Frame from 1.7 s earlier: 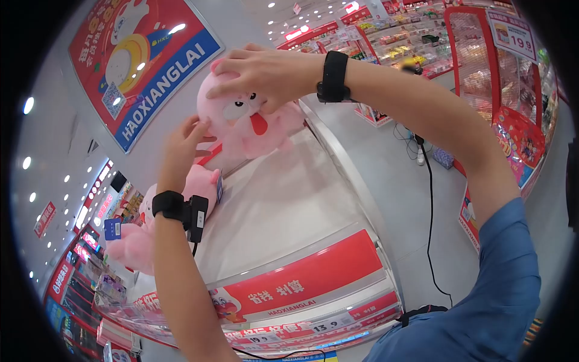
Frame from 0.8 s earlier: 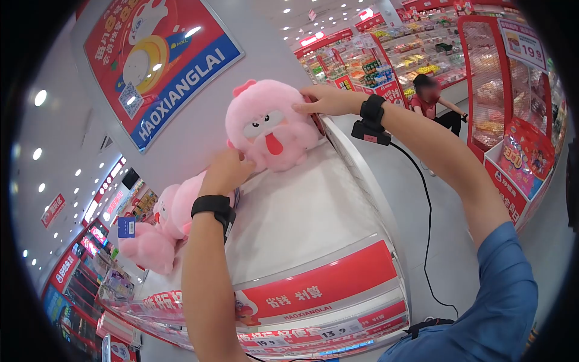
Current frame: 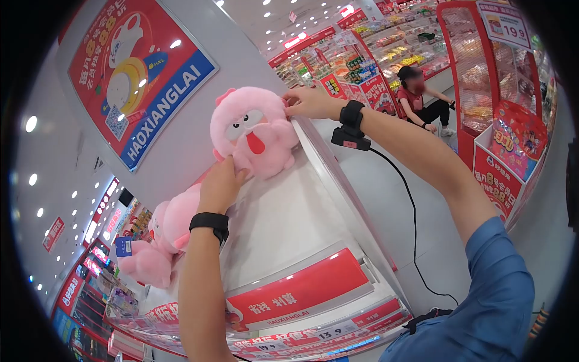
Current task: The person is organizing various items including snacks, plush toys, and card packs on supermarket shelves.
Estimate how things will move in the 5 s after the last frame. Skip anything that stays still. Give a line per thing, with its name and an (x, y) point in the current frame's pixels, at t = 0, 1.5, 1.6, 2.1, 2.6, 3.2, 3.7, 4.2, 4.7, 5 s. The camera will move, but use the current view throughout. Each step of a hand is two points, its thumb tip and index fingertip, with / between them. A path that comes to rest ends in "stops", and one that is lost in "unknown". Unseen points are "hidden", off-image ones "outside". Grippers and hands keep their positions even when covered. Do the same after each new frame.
pink plush chick with red tongue: (254, 132) (247, 136) (246, 137) (246, 139) (245, 138) (248, 137) (250, 137) (240, 123) (239, 124) (245, 139)
left hand: (245, 173)/(233, 170) (239, 169)/(226, 177) (237, 169)/(225, 177) (236, 172)/(226, 180) (240, 173)/(227, 178) (244, 173)/(231, 179) (245, 171)/(232, 177) (227, 151)/(220, 155) (230, 144)/(244, 152) (245, 168)/(242, 172)
right hand: (281, 111)/(277, 100) (271, 114)/(269, 110) (271, 114)/(268, 110) (271, 109)/(271, 104) (271, 110)/(261, 97) (267, 129)/(260, 94) (270, 127)/(262, 95) (264, 117)/(258, 90) (260, 112)/(259, 84) (264, 128)/(258, 99)

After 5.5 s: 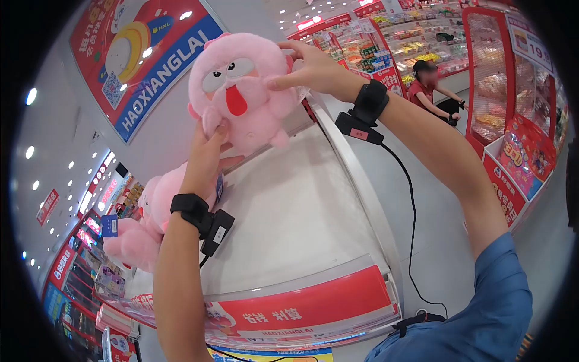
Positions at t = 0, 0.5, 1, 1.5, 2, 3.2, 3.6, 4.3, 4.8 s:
pink plush chick with red tongue: (241, 91) (252, 110) (257, 111) stops
pink plush chick with red tongue: (174, 192) (174, 192) (174, 192) (174, 192) (174, 192) (150, 230) (191, 195) (182, 209) (153, 168)
left hand: (225, 118)/(222, 112) (241, 138)/(239, 138) (245, 136)/(228, 144) (241, 135)/(229, 146) (189, 114)/(170, 132) (103, 249)/(120, 184) (114, 132)/(135, 118) (159, 226)/(128, 115) (143, 178)/(138, 120)
right hand: (269, 88)/(273, 54) (271, 103)/(273, 68) (278, 104)/(279, 68) (279, 99)/(286, 64) (296, 77)/(302, 48) (250, 146)/(232, 113) (244, 120)/(245, 112) (283, 132)/(277, 136) (322, 139)/(316, 166)

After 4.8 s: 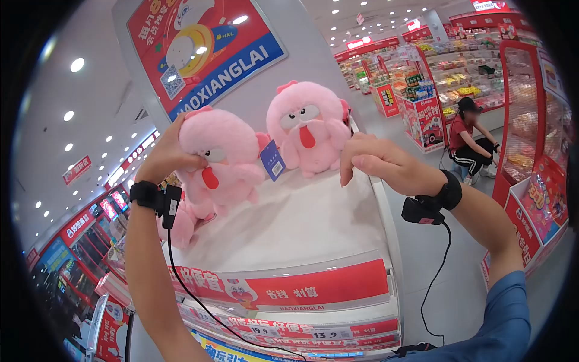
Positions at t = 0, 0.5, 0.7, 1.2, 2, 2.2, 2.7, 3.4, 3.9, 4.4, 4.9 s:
pink plush chick with red tongue: (222, 158) (234, 167) (236, 164) (236, 163) (243, 161) stops
left hand: (205, 164)/(206, 116) (217, 174)/(216, 135) (222, 167)/(216, 132) (232, 174)/(221, 126) (234, 170)/(221, 124) (237, 170)/(224, 123) (238, 172)/(223, 123) (177, 138)/(166, 132) (162, 216)/(148, 195) (156, 232)/(147, 217) (160, 228)/(147, 205)

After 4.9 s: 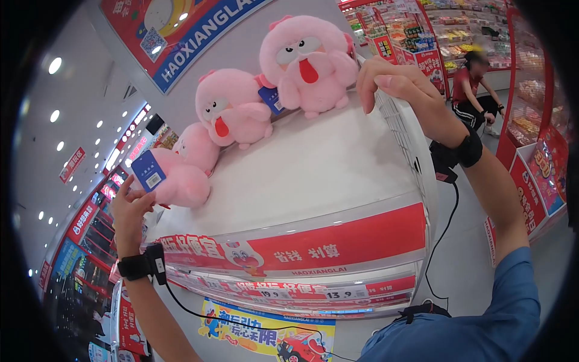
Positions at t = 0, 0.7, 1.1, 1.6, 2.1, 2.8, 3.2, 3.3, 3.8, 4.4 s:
pink plush chick with red tongue: (175, 180) (174, 175) (181, 171) (284, 86) (323, 52) (281, 128) (300, 136) (300, 138) (304, 135) (319, 128)
pink plush chick with red tongue: (196, 148) (196, 148) (196, 148) (196, 148) (196, 148) (196, 148) (196, 148) (196, 148) (178, 168) (150, 203)
left hand: (151, 197)/(136, 175) (166, 203)/(153, 174) (161, 205)/(139, 174) (224, 107)/(237, 52) (299, 47)/(278, 7) (255, 119)/(246, 24) (134, 138)/(133, 127) (146, 149)/(143, 132) (183, 169)/(183, 139) (154, 168)/(150, 170)
right hand: (382, 81)/(372, 105) (383, 84)/(375, 106) (383, 84)/(379, 111) (382, 82)/(372, 106) (409, 80)/(395, 102) (337, 107)/(282, 47) (338, 171)/(293, 89) (331, 190)/(292, 95) (326, 241)/(291, 178) (324, 243)/(301, 171)

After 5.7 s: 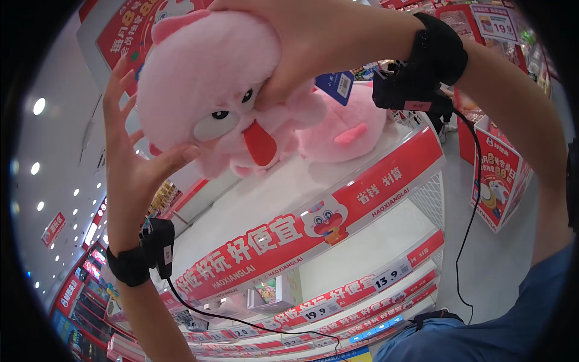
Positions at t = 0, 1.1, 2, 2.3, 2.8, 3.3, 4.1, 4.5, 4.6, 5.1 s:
pink plush chick with red tongue: (342, 125) (342, 125) (342, 125) (342, 125) (342, 125) (342, 125) (339, 123) (338, 119) (333, 107) (233, 147)
pink plush chick with red tongue: (222, 95) (169, 205) (198, 183) (201, 178) stops
left hand: (199, 139)/(140, 74) (154, 214)/(139, 178) (185, 184)/(178, 166) (187, 181)/(179, 162) (191, 189)/(176, 165) (189, 186)/(169, 160) (131, 168)/(125, 153) (141, 216)/(138, 204) (142, 222)/(142, 210) (213, 195)/(165, 127)
right hand: (281, 133)/(202, 20) (408, 188)/(391, 145) (418, 200)/(411, 149) (428, 200)/(416, 145) (443, 199)/(430, 144) (423, 203)/(415, 150) (380, 144)/(368, 124) (339, 124)/(341, 114) (315, 89)/(318, 78) (177, 130)/(178, 116)

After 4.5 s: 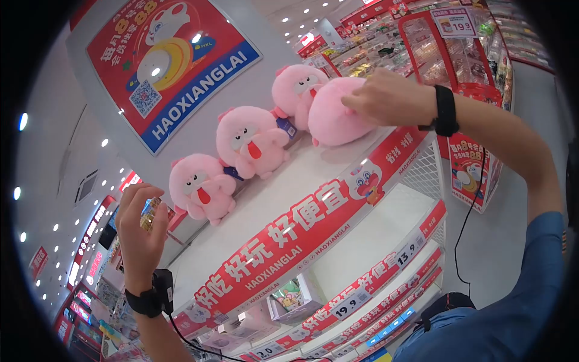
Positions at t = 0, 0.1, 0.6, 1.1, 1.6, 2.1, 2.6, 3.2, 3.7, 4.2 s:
pink plush chick with red tongue: (343, 111) (340, 101) (260, 133) (136, 234) (143, 236) (164, 235) (164, 237) (162, 237) (162, 238) (151, 236)
left hand: (159, 207)/(154, 194) (162, 211)/(161, 198) (266, 160)/(224, 85) (128, 233)/(104, 202) (130, 233)/(119, 213) (143, 230)/(138, 213) (153, 249)/(144, 211) (151, 242)/(145, 209) (152, 236)/(144, 207) (137, 237)/(130, 207)
right hand: (359, 104)/(359, 96) (342, 76)/(341, 68) (249, 82)/(247, 73) (368, 168)/(363, 148) (374, 161)/(364, 144) (382, 160)/(374, 138) (376, 169)/(369, 140) (393, 172)/(388, 140) (371, 174)/(357, 146) (372, 174)/(361, 144)

